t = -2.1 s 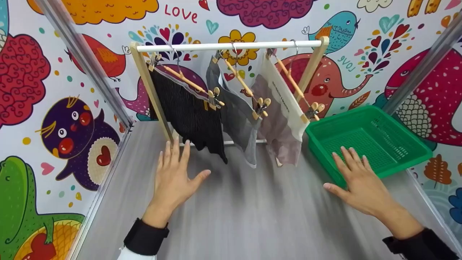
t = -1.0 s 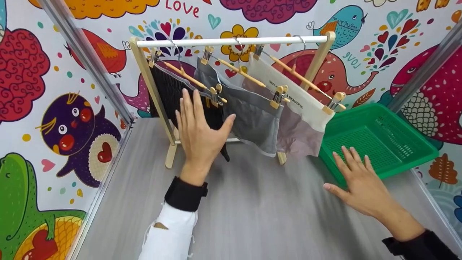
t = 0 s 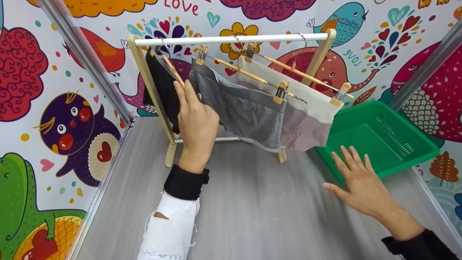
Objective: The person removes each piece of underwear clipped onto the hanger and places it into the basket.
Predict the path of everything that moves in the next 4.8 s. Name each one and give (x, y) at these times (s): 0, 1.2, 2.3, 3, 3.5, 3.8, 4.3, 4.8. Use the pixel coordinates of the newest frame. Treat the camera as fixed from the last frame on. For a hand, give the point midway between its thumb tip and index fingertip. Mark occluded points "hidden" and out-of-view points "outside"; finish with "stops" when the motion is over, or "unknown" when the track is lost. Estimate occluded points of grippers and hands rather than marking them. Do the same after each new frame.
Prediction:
black striped underwear: (163, 90) (182, 120) (174, 151) (188, 172) (198, 180) (205, 185) (218, 194) (246, 198)
wooden clip hanger: (174, 71) (169, 74) (164, 123) (183, 144) (194, 157) (202, 163) (225, 171) (249, 180)
left hand: (194, 94) (166, 106) (147, 154) (154, 178) (163, 186) (170, 189) (192, 195) (216, 200)

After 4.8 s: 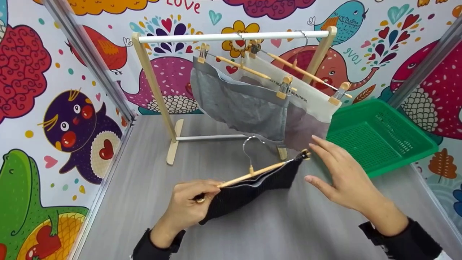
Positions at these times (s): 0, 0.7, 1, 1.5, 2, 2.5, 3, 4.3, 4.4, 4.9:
black striped underwear: (249, 192) (256, 200) (257, 199) (263, 200) (269, 194) (271, 191) (271, 191) (289, 206) stops
wooden clip hanger: (252, 174) (276, 177) (278, 177) (280, 178) (287, 171) (285, 168) (284, 168) (282, 171) stops
left hand: (219, 194) (240, 192) (245, 190) (249, 187) (245, 176) (241, 170) (240, 170) (254, 174) (255, 175) (253, 181)
right hand: (306, 164) (299, 176) (304, 178) (308, 180) (316, 175) (314, 174) (314, 173) (312, 176) stops

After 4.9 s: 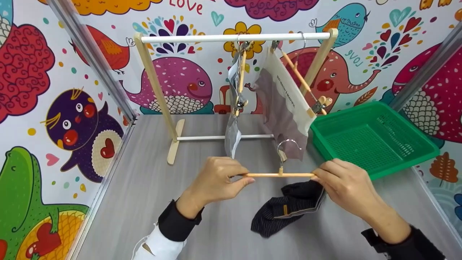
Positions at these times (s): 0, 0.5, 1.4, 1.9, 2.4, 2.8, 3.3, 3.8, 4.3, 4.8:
black striped underwear: (289, 207) (288, 207) (289, 206) (289, 206) (291, 206) (292, 206) (299, 212) stops
wooden clip hanger: (281, 175) (279, 174) (275, 174) (274, 175) (273, 175) (273, 176) (271, 176) (267, 178) (247, 176) (228, 171)
left hand: (252, 181) (248, 181) (244, 181) (245, 182) (242, 182) (242, 184) (238, 185) (233, 187) (213, 188) (195, 186)
right hand: (312, 179) (310, 179) (323, 171) (324, 175) (324, 176) (324, 177) (323, 177) (318, 177) (322, 173) (310, 189)

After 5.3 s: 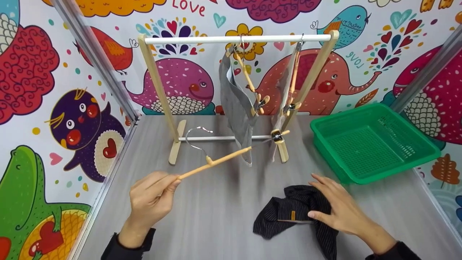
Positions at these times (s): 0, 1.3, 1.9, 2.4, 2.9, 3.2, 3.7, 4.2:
wooden clip hanger: (211, 164) (187, 137) (179, 122) (178, 115) (179, 105) (180, 94) (183, 75) (178, 66)
left hand: (180, 181) (162, 165) (159, 152) (161, 144) (163, 133) (165, 123) (168, 104) (164, 93)
right hand: (308, 200) (309, 206) (308, 208) (308, 210) stops

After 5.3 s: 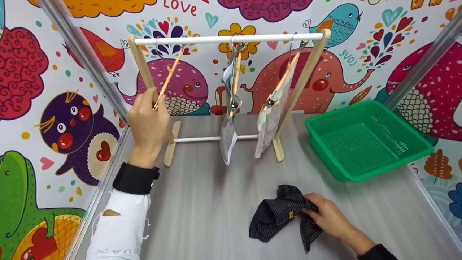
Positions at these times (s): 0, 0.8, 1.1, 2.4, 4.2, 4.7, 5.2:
black striped underwear: (287, 212) (292, 208) (300, 204) (339, 170) (374, 136) (381, 135) (362, 147)
left hand: (160, 95) (160, 107) (159, 113) (187, 154) (206, 163) (208, 164) (219, 161)
right hand: (300, 209) (310, 203) (315, 199) (361, 166) (400, 133) (412, 132) (410, 133)

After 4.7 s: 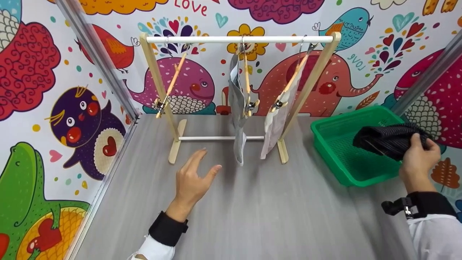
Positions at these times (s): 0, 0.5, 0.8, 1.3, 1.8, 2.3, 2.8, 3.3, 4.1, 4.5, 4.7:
black striped underwear: (388, 141) (368, 152) stops
gray underwear: (238, 110) (238, 110) (238, 110) (238, 110) (238, 110) (238, 110) (238, 110) (241, 77) (249, 99) (242, 97) (237, 98)
wooden clip hanger: (247, 74) (247, 74) (247, 74) (247, 74) (247, 74) (247, 74) (247, 74) (246, 73) (243, 73) (236, 67) (230, 70)
left hand: (213, 162) (224, 160) (228, 158) (237, 149) (241, 136) (244, 118) (245, 103) (243, 99) (233, 96) (225, 95) (220, 100)
right hand: (419, 139) (417, 140) (414, 143) (403, 146) (393, 152) (378, 159) (369, 161) (364, 163) (352, 169) stops

